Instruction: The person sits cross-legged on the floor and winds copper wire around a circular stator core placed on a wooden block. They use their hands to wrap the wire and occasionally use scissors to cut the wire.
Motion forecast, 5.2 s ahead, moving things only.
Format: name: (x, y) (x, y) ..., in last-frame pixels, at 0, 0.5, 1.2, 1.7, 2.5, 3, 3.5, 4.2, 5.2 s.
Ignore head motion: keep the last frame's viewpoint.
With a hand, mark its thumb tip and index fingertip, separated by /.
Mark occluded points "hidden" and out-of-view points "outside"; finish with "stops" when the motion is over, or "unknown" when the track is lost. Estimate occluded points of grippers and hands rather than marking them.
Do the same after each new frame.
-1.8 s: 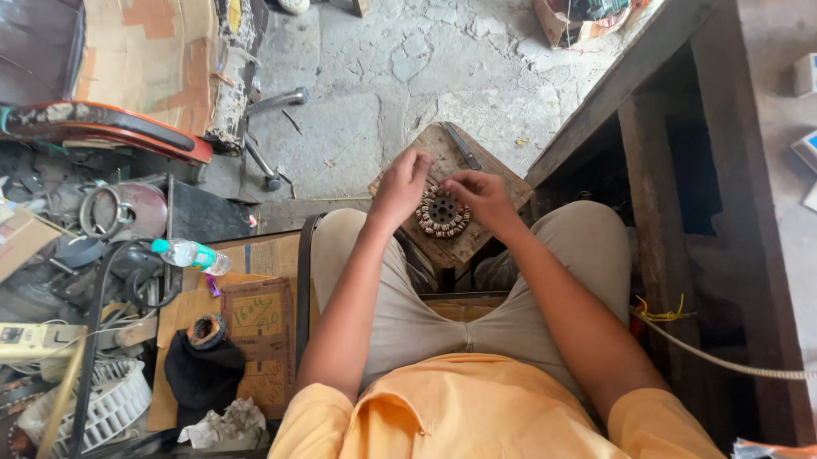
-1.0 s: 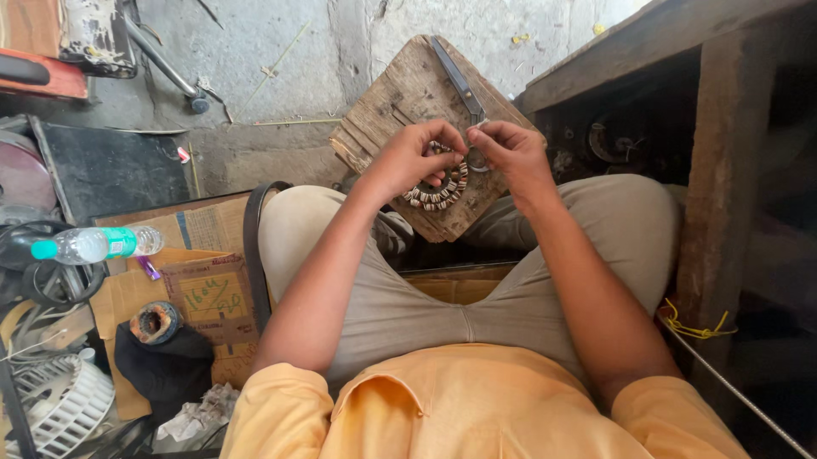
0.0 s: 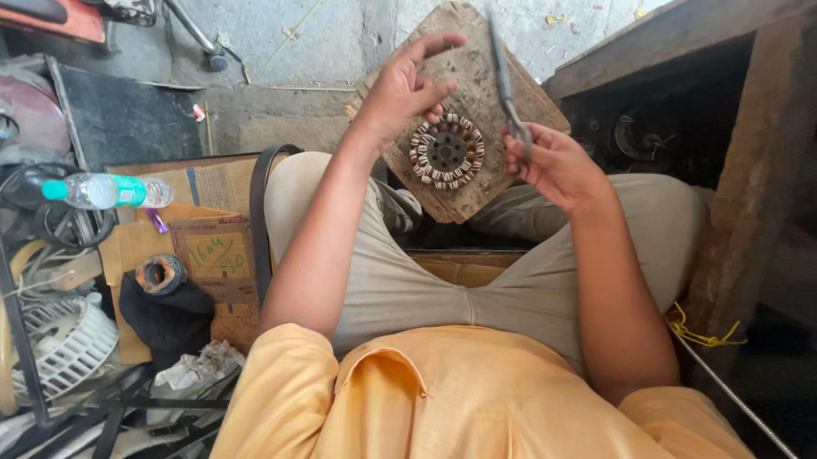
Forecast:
large metal scissors: (506, 92) (484, 134) (480, 122) (483, 113) (536, 75) (516, 102) (495, 88) (501, 109) (501, 109)
thin white binding string: (461, 53) (432, 36) (453, 86) (454, 83) (428, 108) (422, 128) (477, 113) (561, 90) (547, 108)
left hand: (458, 86)/(458, 37) (431, 68)/(437, 10) (443, 100)/(463, 60) (439, 104)/(463, 67) (425, 101)/(446, 48) (396, 47)/(368, 6) (472, 95)/(470, 43) (462, 110)/(460, 116) (472, 118)/(465, 128)
right hand: (514, 145)/(506, 138) (535, 177)/(499, 186) (547, 168)/(494, 176) (555, 159)/(500, 174) (541, 126)/(528, 136) (502, 153)/(526, 134) (493, 138)/(500, 109) (681, 76)/(665, 73) (627, 86)/(624, 109)

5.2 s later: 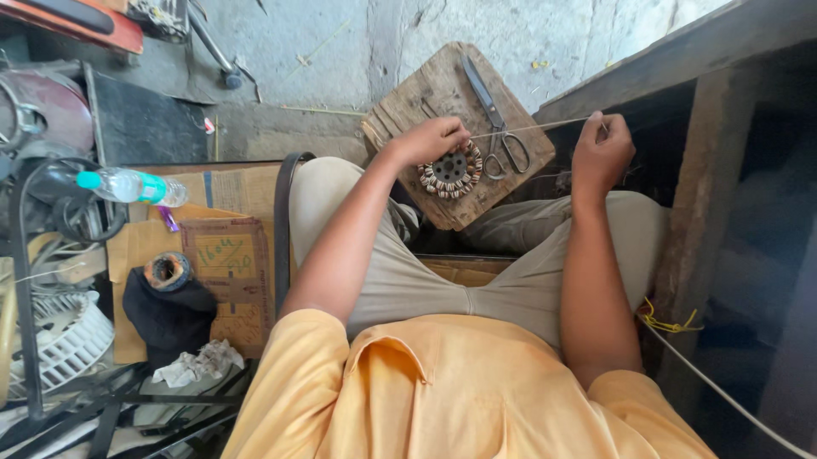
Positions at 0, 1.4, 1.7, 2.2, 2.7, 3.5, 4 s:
thin white binding string: (530, 128) (501, 175) (473, 174) (472, 158) (486, 180) (469, 168) (471, 175)
left hand: (468, 133)/(462, 142) (465, 170)/(458, 169) (469, 168)/(464, 167) (466, 157)/(464, 159) (457, 165)/(453, 162) (458, 169)/(452, 164) (451, 172)/(449, 162)
right hand: (593, 113)/(591, 131) (500, 174)/(511, 162) (471, 175)/(477, 169) (478, 161)/(480, 159) (483, 173)/(490, 170) (473, 170)/(477, 170) (476, 173)/(483, 170)

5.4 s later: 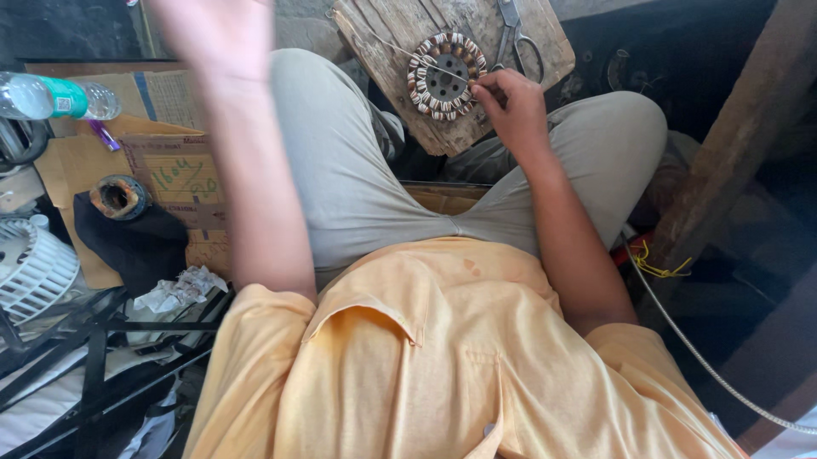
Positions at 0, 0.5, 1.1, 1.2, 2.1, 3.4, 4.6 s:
thin white binding string: (396, 48) (460, 87) (421, 50) (412, 43) (381, 30) hidden (363, 31)
left hand: (295, 0)/outside (453, 81)/(455, 56) (369, 16)/(376, 21) outside (455, 74)/(462, 71) (449, 74)/(444, 70) (429, 108)/(426, 105)
right hand: (473, 88)/(480, 85) (468, 92)/(472, 85) (488, 87)/(485, 79) (487, 86)/(484, 78) (476, 90)/(480, 74) (468, 106)/(467, 99) (456, 107)/(461, 108)

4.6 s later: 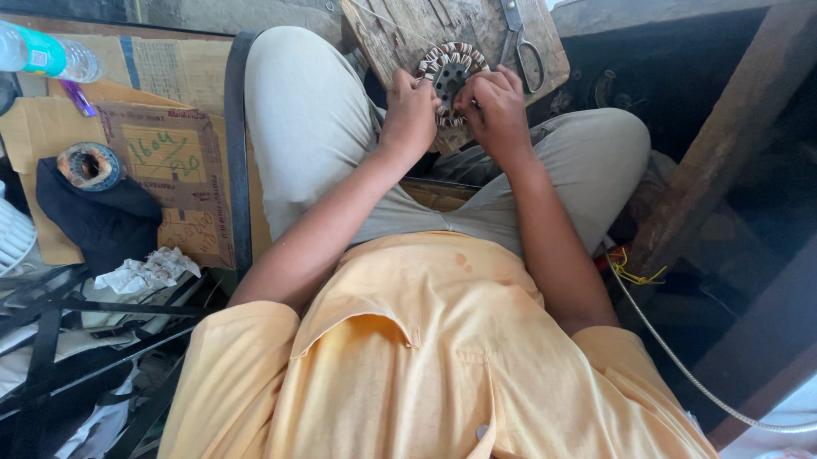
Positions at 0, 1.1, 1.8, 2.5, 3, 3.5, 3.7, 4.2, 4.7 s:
round copper-wound stator core: (453, 84) (461, 68) stops
thin white binding string: (377, 15) (386, 9) (387, 10) (388, 8) (386, 9) (383, 8) (383, 9) (384, 12) (392, 29)
left hand: (433, 103)/(431, 100) (427, 83)/(426, 83) (437, 87)/(431, 83) (435, 85)/(430, 79) (435, 81)/(431, 75) (432, 82)/(432, 81) (434, 84)/(432, 83) (433, 86)/(427, 84) (429, 95)/(422, 89)
right hand: (463, 103)/(469, 105) (437, 87)/(453, 87) (444, 78)/(464, 81) (443, 87)/(451, 60) (442, 89)/(453, 65) (444, 87)/(451, 74) (450, 84)/(456, 72) (444, 89)/(455, 76) (449, 83)/(458, 77)

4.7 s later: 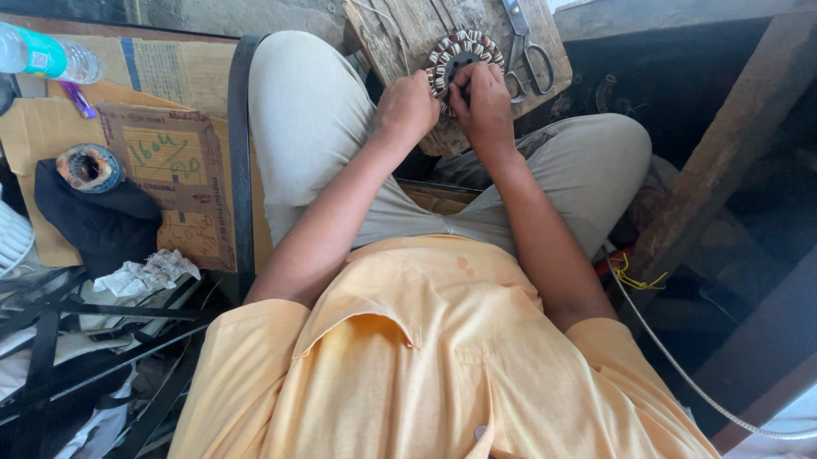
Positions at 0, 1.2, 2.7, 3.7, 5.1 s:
thin white binding string: (396, 32) (399, 67) (397, 61) (392, 56) (391, 55)
left hand: (431, 98)/(425, 93) (435, 94)/(442, 87) stops

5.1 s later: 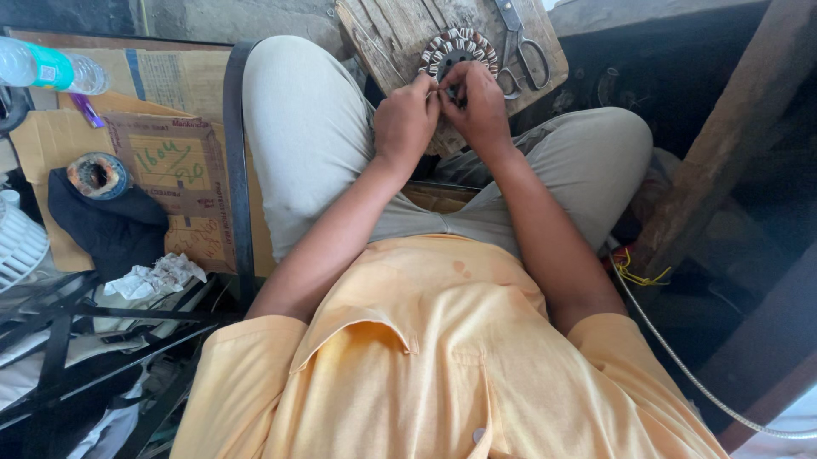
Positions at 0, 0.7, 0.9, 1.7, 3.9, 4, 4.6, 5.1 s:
round copper-wound stator core: (458, 69) (459, 69) (459, 69) (460, 69) (476, 76) stops
thin white binding string: (386, 57) (386, 56) (386, 56) (386, 56) (432, 71) (443, 86) (504, 111) (537, 168)
left hand: (436, 93)/(432, 89) (436, 92)/(432, 88) (437, 95)/(432, 89) (434, 96)/(423, 95) outside outside (521, 169)/(534, 163) (493, 217)/(512, 211)
right hand: (443, 94)/(453, 78) (445, 96)/(457, 77) (444, 95)/(457, 75) (449, 92)/(456, 74) (466, 199)/(465, 185) (469, 206)/(460, 174) (549, 112)/(523, 108) (584, 112)/(566, 115)

